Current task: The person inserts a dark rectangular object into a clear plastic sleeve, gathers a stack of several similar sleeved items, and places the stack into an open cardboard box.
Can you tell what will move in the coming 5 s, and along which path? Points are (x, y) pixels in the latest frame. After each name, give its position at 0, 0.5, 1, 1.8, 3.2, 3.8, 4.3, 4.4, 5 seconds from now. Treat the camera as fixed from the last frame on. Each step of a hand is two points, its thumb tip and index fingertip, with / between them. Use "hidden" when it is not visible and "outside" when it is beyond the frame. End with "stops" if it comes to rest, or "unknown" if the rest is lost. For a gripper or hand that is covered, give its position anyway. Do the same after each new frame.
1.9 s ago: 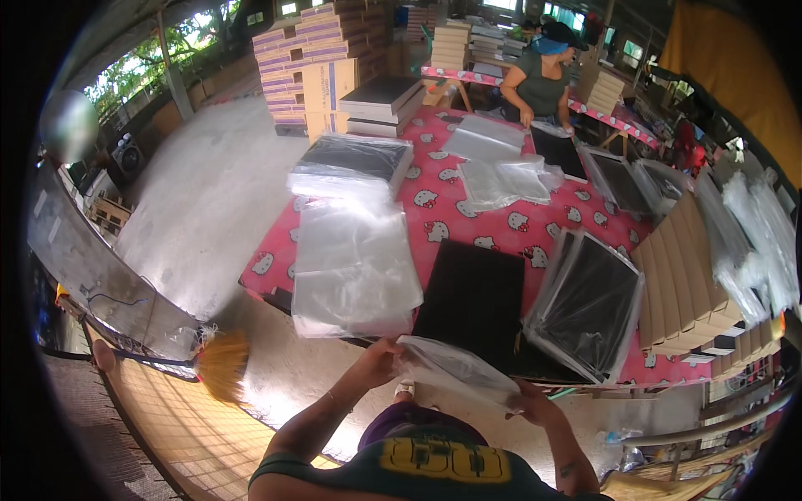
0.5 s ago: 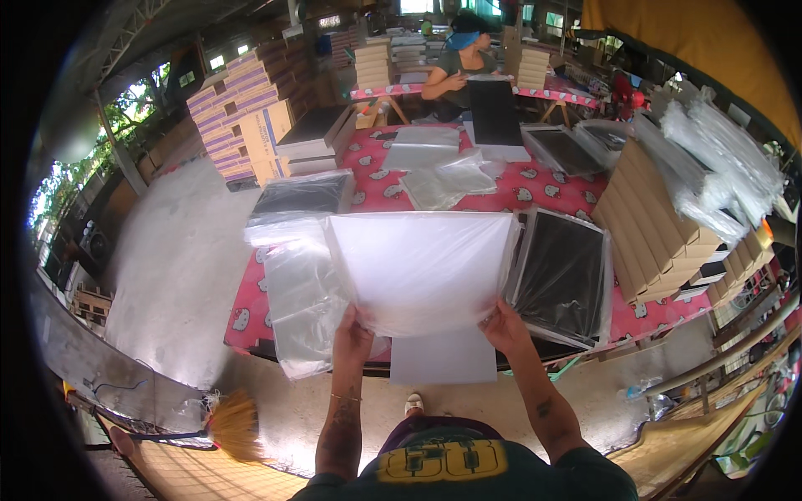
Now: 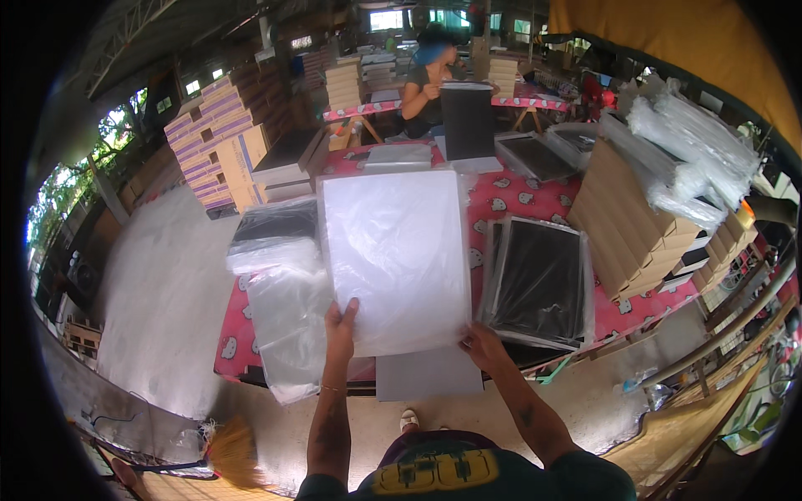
black and white board: (396, 261) (436, 230) (520, 277) (535, 275) stops
clear plastic sleeve: (396, 261) (440, 227) (526, 276) (536, 275) stops
clear plastic sleeve: (288, 328) (288, 328) (288, 328) (327, 325) (437, 377) (467, 355) (433, 375) (437, 378) (431, 366)
left hand: (355, 302)/(356, 297) (402, 285)/(407, 281) (337, 352)/(334, 347) (398, 358)/(401, 350) (424, 359)/(418, 360) (416, 355)/(411, 351) (396, 371)/(399, 369) (376, 375)/(384, 373) (375, 361)/(366, 348)
right hand: (474, 320)/(470, 323) (496, 301)/(492, 288) (547, 313)/(542, 308) (470, 356)/(458, 358) (444, 374)/(440, 364) (456, 363)/(468, 363) (461, 370)/(459, 356) (495, 364)/(488, 342) (497, 368)/(509, 363)

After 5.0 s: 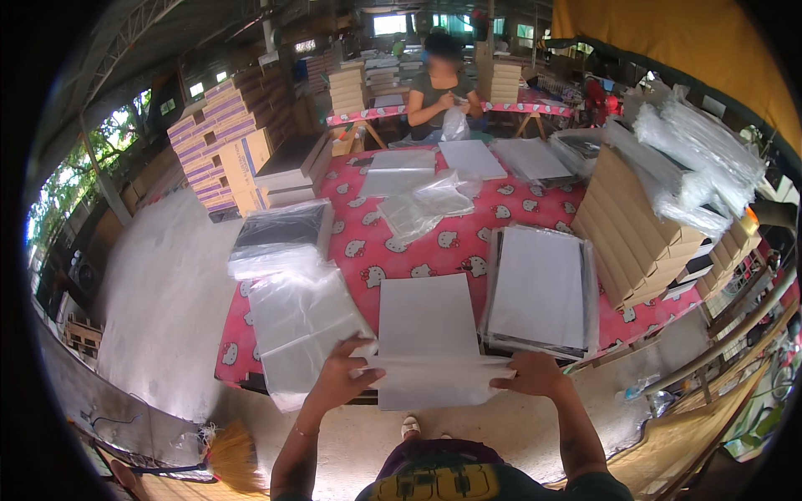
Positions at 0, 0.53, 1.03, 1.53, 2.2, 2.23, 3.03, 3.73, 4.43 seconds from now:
black and white board: (430, 333) (430, 333) (430, 333) (433, 340) (415, 317) (411, 306) (387, 209) (511, 260) (549, 280)
clear plastic sleeve: (436, 378) (438, 397) (467, 410) (435, 421) (413, 322) (409, 310) (386, 207) (510, 259) (549, 279)
left hand: (379, 372)/(371, 358) (368, 373)/(398, 380) (394, 418)/(404, 415) (385, 417)/(383, 399) (318, 323)/(326, 298) (320, 319)/(327, 296) (365, 291)/(366, 278) (469, 334)/(470, 336) (417, 358)/(417, 350)
right hand: (502, 379)/(514, 374) (512, 378)/(499, 380) (530, 382)/(507, 379) (489, 413)/(490, 395) (516, 302)/(502, 285) (509, 300)/(496, 284) (507, 325)/(495, 320) (576, 310)/(582, 303) (592, 329)/(597, 324)

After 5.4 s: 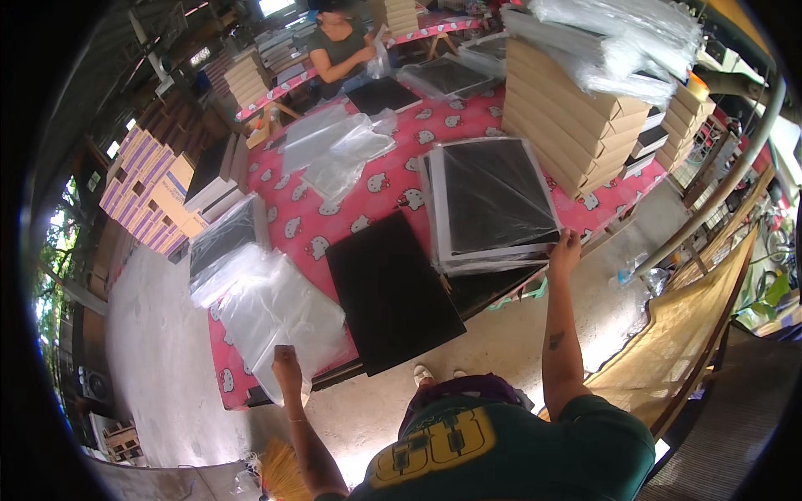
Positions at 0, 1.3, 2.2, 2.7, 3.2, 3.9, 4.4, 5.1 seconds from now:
clear plastic sleeve: (283, 319) (273, 319) (311, 319) (312, 316) (284, 310) (233, 371) (235, 388) (186, 397)
left hand: (288, 345)/(287, 349) (262, 348)/(267, 349) (272, 310)/(275, 312) (263, 311)/(267, 313) (362, 287)/(362, 289) (355, 290)/(351, 291) (328, 315)/(321, 317) (321, 339)/(320, 344)
right hand: (566, 229)/(567, 232) (574, 246)/(573, 244) (571, 254)/(581, 245) (568, 246)/(571, 244) (402, 293)/(388, 283) (386, 295)/(380, 300) (421, 304)/(407, 283) (454, 288)/(460, 281)

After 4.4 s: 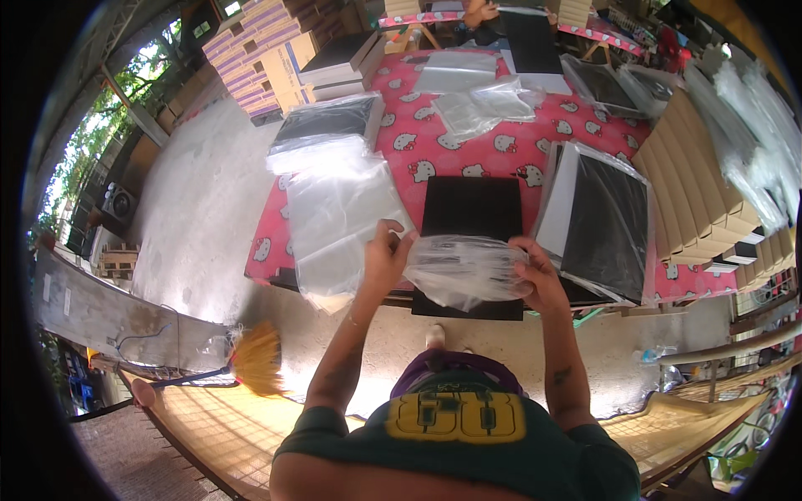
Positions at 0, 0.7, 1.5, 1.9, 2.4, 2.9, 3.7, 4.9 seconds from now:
black and white board: (471, 232) (471, 232) (471, 232) (471, 232) (471, 232) (472, 246) (483, 184) (521, 69)
clear plastic sleeve: (464, 269) (460, 275) (496, 287) (496, 318) (469, 333) (476, 330) (484, 190) (517, 71)
left hand: (415, 238)/(406, 236) (410, 257)/(401, 261) (430, 279)/(440, 286) (425, 311)/(424, 319) (410, 315)/(414, 309) (409, 320)/(409, 304) (391, 212)/(397, 200) (449, 198)/(461, 196)
right hand: (512, 273)/(507, 247) (548, 275)/(551, 272) (569, 298)/(544, 301) (561, 323)/(542, 322) (528, 338)/(523, 325) (540, 324)/(539, 307) (550, 209)/(542, 203) (611, 186)/(604, 170)

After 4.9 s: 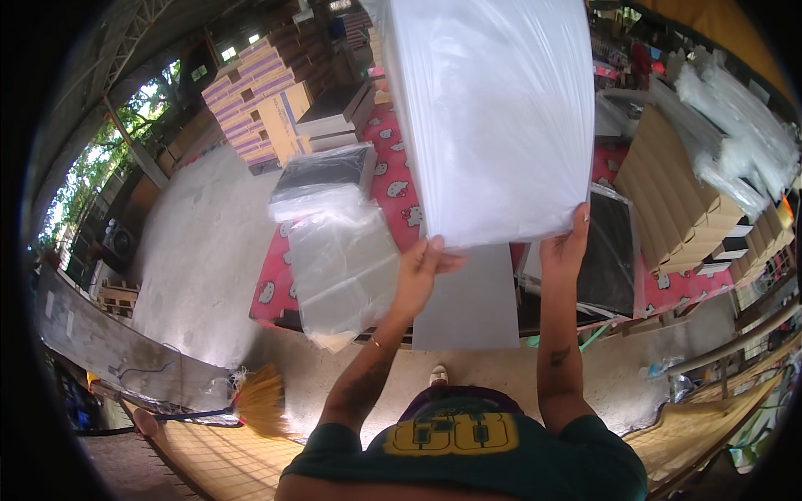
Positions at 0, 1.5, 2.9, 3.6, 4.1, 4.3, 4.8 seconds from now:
black and white board: (495, 113) (586, 242) stops
clear plastic sleeve: (491, 115) (586, 243) stops
clear plastic sleeve: (345, 269) (393, 271) (410, 293) (396, 267) (527, 263) (441, 263) (438, 272)
left hand: (436, 236)/(448, 235) (427, 283)/(423, 279) (421, 269)/(416, 264) (312, 237)/(310, 235) (362, 254)/(359, 244) (440, 260)/(439, 259) (415, 250)/(413, 253)
right hand: (584, 208)/(577, 195) (440, 292)/(433, 292) (438, 281)/(421, 280) (499, 258)/(494, 257) (537, 255)/(532, 245) (456, 266)/(455, 250) (455, 278)/(458, 261)

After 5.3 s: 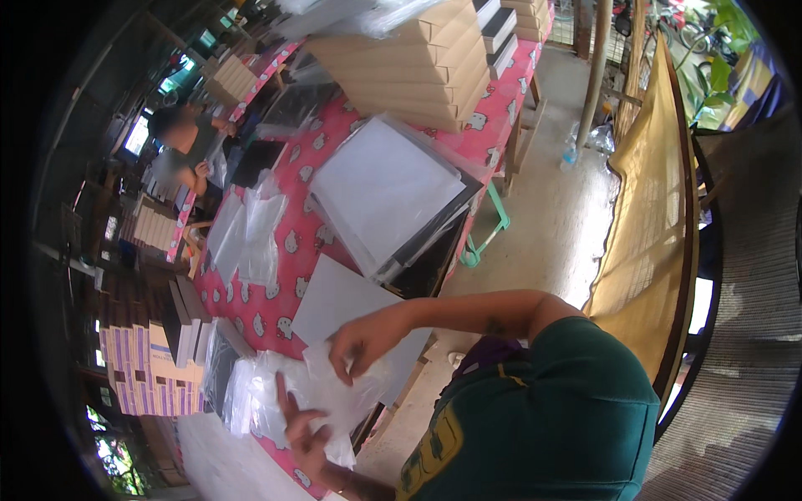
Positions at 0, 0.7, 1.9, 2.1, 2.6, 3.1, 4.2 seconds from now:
black and white board: (355, 316) (355, 316) (355, 316) (355, 316) (355, 316) (366, 323) (346, 378)
clear plastic sleeve: (328, 388) (325, 356) (342, 395) (331, 407) (370, 369) (424, 364) (365, 403)
left hand: (328, 415)/(320, 406) (308, 388)/(276, 382) (327, 456)/(320, 425) (296, 460)/(282, 418) (361, 433)/(364, 412) (399, 406)/(384, 397) (330, 457)/(321, 436)
right hand: (358, 381)/(350, 382) (387, 318)/(389, 308) (363, 329)/(350, 335) (385, 358)/(378, 357) (387, 294)/(370, 298) (457, 317)/(440, 299) (416, 328)/(385, 316)

